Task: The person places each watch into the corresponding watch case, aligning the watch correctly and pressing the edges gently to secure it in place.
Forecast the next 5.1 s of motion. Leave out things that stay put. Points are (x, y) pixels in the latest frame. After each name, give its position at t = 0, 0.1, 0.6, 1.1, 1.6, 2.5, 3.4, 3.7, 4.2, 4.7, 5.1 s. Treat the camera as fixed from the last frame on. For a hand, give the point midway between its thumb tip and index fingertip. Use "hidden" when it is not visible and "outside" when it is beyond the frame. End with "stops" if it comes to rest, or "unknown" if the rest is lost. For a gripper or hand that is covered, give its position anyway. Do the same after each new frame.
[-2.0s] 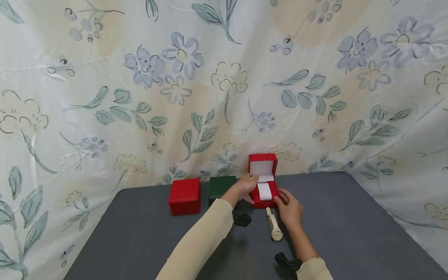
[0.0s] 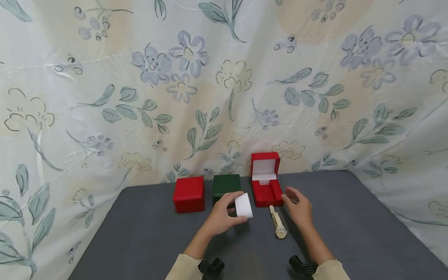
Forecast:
white watch cushion: (243, 206) (243, 211) (246, 215) (249, 222) (258, 232) (253, 217) (247, 212) (244, 207) (242, 204) (252, 208) (255, 208)
cream and gold wristwatch: (279, 227) (279, 227) (279, 225) (278, 221) (276, 224) (264, 216) (254, 205) (252, 201) (249, 200) (258, 206) (255, 207)
left hand: (247, 206) (248, 210) (250, 216) (253, 221) (261, 231) (255, 218) (251, 209) (249, 204) (247, 201) (254, 205) (256, 206)
right hand: (287, 193) (287, 195) (277, 224) (274, 223) (270, 226) (263, 211) (260, 211) (260, 216) (257, 216) (261, 205) (257, 207)

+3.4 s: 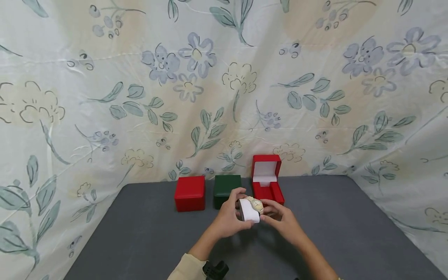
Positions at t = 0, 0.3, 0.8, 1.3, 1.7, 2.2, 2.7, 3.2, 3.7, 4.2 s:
white watch cushion: (249, 211) (247, 206) (244, 203) (254, 208) (257, 207) (266, 193) (270, 189) stops
cream and gold wristwatch: (256, 205) (255, 201) (251, 199) (260, 205) (257, 206) (267, 193) (271, 188) stops
left hand: (253, 208) (252, 203) (250, 201) (257, 204) (258, 205) (266, 193) (271, 187) (272, 191) (268, 183) (260, 155)
right hand: (262, 211) (262, 215) (259, 215) (264, 205) (259, 207) (272, 194) (278, 191) (277, 190) (278, 192) (281, 193)

